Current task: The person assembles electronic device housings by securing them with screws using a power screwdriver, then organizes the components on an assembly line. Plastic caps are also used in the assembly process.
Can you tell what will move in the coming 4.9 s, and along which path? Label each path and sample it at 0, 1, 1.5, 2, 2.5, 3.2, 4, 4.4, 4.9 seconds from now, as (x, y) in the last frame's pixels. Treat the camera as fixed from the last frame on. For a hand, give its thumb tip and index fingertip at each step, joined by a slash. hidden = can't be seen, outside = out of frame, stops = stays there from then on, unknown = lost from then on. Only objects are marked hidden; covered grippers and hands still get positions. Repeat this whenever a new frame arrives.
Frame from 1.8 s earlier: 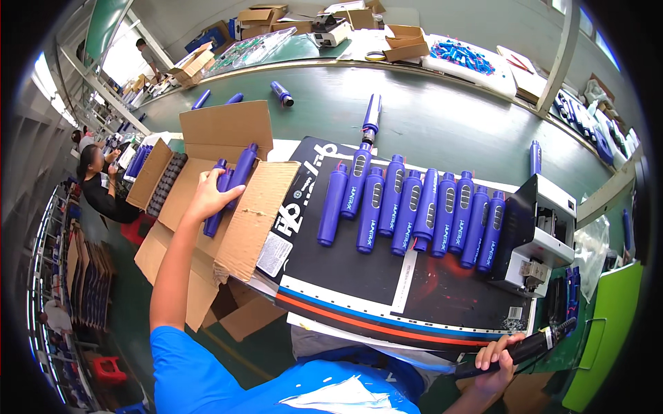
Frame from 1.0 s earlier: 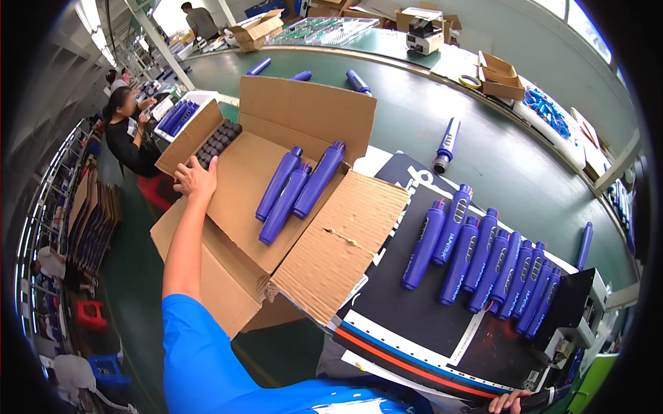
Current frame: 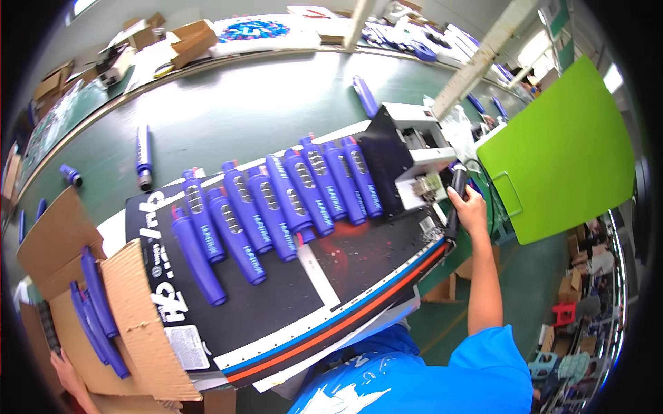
stack of black plastic caps: hidden (59, 348) (58, 343) (58, 341) (56, 342) (162, 331) (313, 299) (311, 297) (318, 296)
left hand: (62, 352)/(54, 351) (67, 353)/(58, 353) (66, 350)/(55, 345) (65, 351)/(54, 346) (64, 349)/(55, 346) (164, 349)/(142, 328) (296, 322)/(284, 303) (296, 321)/(289, 302) (312, 315)/(303, 292)
right hand: (450, 190)/(457, 192) (53, 319)/(41, 308) (54, 310)/(44, 304) (56, 288)/(49, 296) (56, 317)/(49, 316) (207, 299)/(191, 284) (366, 271)/(364, 252) (356, 272)/(367, 246) (351, 295)/(342, 264)

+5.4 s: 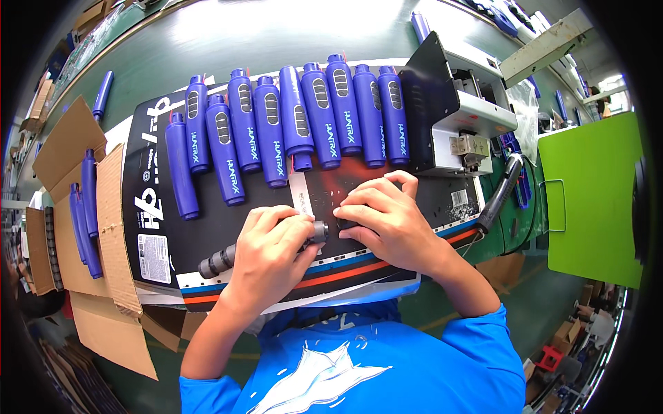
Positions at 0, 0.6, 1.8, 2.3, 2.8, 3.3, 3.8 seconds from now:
stack of black plastic caps: (264, 248) (258, 251) (251, 249) (234, 246) (225, 247) (220, 247) (217, 251)
left hand: (315, 246)/(315, 224) (315, 246)/(319, 217) (285, 253)/(276, 218) (258, 251)/(250, 227) (253, 252)/(240, 221) (239, 256)/(226, 232) (265, 244)/(251, 221)
right hand: (351, 234)/(342, 215) (352, 249)/(363, 226) (333, 248)/(357, 217) (293, 239)/(289, 227) (290, 248)/(280, 220) (271, 245)/(257, 228) (287, 243)/(279, 221)

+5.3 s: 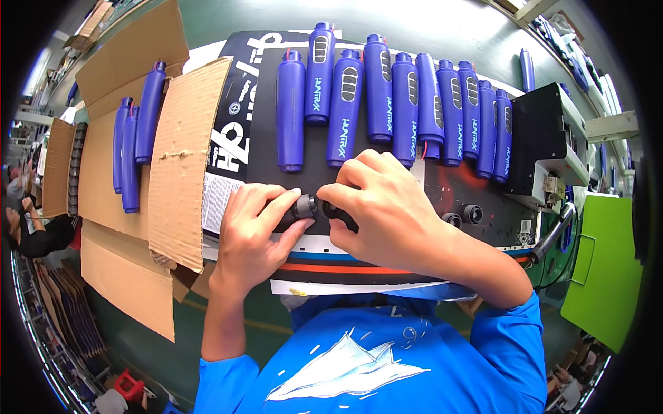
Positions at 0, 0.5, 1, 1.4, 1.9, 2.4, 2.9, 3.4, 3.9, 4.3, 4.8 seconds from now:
stack of black plastic caps: (285, 211) (272, 213) (248, 232) (241, 234) (241, 267) hidden hidden hidden hidden hidden hidden
black plastic cap: hidden hidden hidden hidden hidden hidden hidden hidden (308, 185) (313, 181) (396, 173)
black plastic cap: hidden hidden hidden hidden hidden (240, 315) (227, 288) (216, 224) stops
left hand: (302, 222)/(296, 193) (288, 223)/(278, 192) (277, 245)/(251, 209) (295, 240)/(255, 208) (181, 280)/(234, 220) (219, 273)/(236, 273) (260, 287)/(234, 262) (225, 235)/(210, 211) (278, 269)/(270, 261) (309, 197)/(311, 177) (383, 188)/(394, 168)
right hand: (347, 220)/(335, 198) (304, 222)/(306, 190) (309, 216)/(279, 182) (302, 224)/(297, 211) (275, 256)/(255, 233) (265, 223)/(245, 218) (275, 224)/(250, 201) (292, 223)/(287, 213) (447, 243)/(458, 223) (484, 270)/(497, 265) (461, 233)/(480, 199)

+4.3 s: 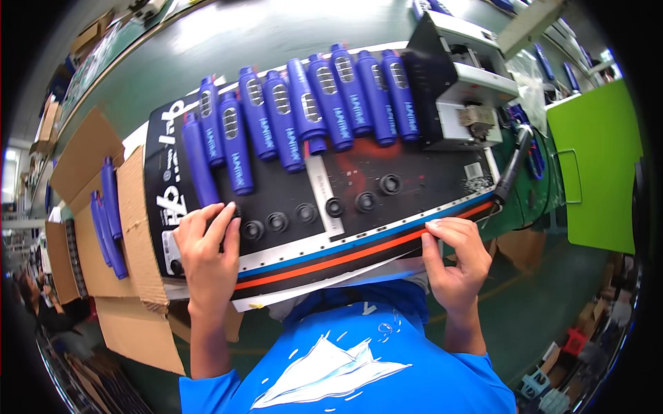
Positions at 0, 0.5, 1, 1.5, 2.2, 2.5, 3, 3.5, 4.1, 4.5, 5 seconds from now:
black power screwdriver: (512, 166) (512, 166) (512, 166) (528, 173) (619, 193) (609, 126) (582, 102) (593, 256) (572, 268) (563, 285) (569, 264)
blue device housing: (200, 161) (200, 161) (200, 161) (200, 161) (159, 168) (130, 250) (350, 317) (343, 168) (336, 175) (356, 176) (356, 164)
black plastic cap: (232, 211) (274, 182) (407, 162) stops
black plastic cap: (388, 184) (396, 190) (399, 195) stops
left hand: (234, 224)/(229, 208) (270, 198)/(268, 180) (406, 173)/(408, 160) (178, 137)/(168, 126) (143, 172)/(124, 171) (65, 299)/(67, 191) (334, 316)/(353, 265) (323, 146)/(356, 116) (293, 157)/(349, 120) (322, 161)/(372, 124) (324, 159)/(353, 125)
right hand: (428, 237)/(434, 227) (393, 207)/(394, 168) (518, 197)/(525, 191) (519, 171)/(527, 165) (621, 215)/(615, 157) (568, 95)/(574, 92) (537, 77)/(544, 89) unknown

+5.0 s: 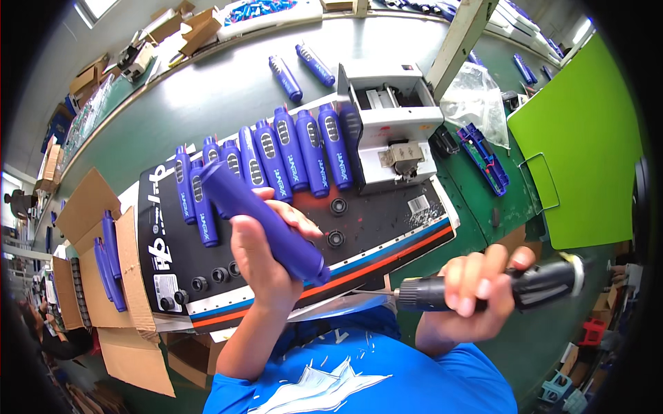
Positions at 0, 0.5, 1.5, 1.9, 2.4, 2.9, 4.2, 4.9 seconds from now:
black power screwdriver: (487, 289) (431, 245) (459, 222) (264, 144) (293, 146) (501, 193) (496, 110) (491, 242)
blue device housing: (264, 223) (269, 237) (292, 244) (268, 196) (246, 151) (233, 119) (207, 109) (207, 109)
blue device housing: (315, 64) (315, 64) (315, 64) (315, 64) (315, 64) (315, 64) (233, 211) (273, 233)
left hand: (232, 224)/(267, 190) (263, 239)/(268, 203) (337, 235)/(321, 214) (317, 217)/(299, 208) (338, 217)/(324, 205) (245, 99)/(241, 101) (257, 233)/(256, 186) (248, 212)/(267, 194)
right hand: (507, 287)/(520, 251) (396, 253)/(401, 238) (416, 237)/(421, 221) (277, 155)/(284, 144) (285, 147)/(288, 137) (478, 187)/(484, 166) (456, 94)/(464, 90) (576, 243)/(547, 201)

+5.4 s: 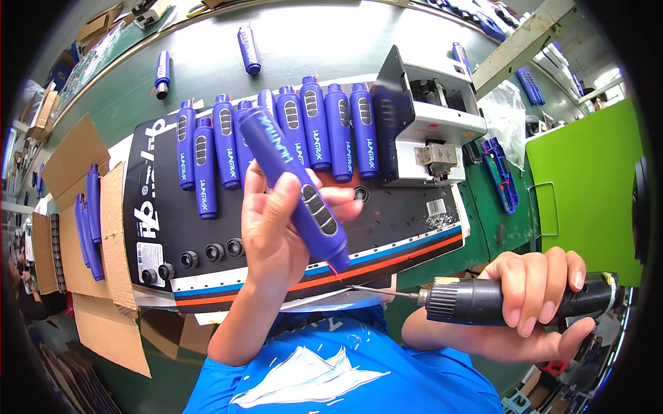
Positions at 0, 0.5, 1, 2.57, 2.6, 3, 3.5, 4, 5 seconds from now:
black power screwdriver: (513, 300) (496, 307) (487, 311) (472, 243) (474, 242) (447, 182) (223, 198) (501, 83) (538, 252)
blue device housing: (293, 186) (282, 194) (287, 199) (292, 235) (293, 237) (297, 249) (290, 238) (301, 157) (131, 51)
black plastic cap: hidden hidden hidden (327, 236) (327, 236) (323, 235) (317, 234) (311, 232) hidden
left hand: (290, 173)/(290, 144) (277, 180)/(287, 171) (288, 189)/(296, 183) (298, 217)/(267, 203) (299, 217)/(268, 203) (323, 230)/(297, 217) (307, 215)/(306, 198) (324, 129)/(317, 135) (132, 37)/(117, 53)
right hand: (586, 332)/(577, 280) (564, 357)/(563, 300) (554, 367)/(551, 302) (423, 256)/(437, 205) (429, 254)/(444, 207) (405, 208)/(426, 164) (187, 170)/(201, 156) (443, 75)/(464, 57) (517, 245)/(531, 220)

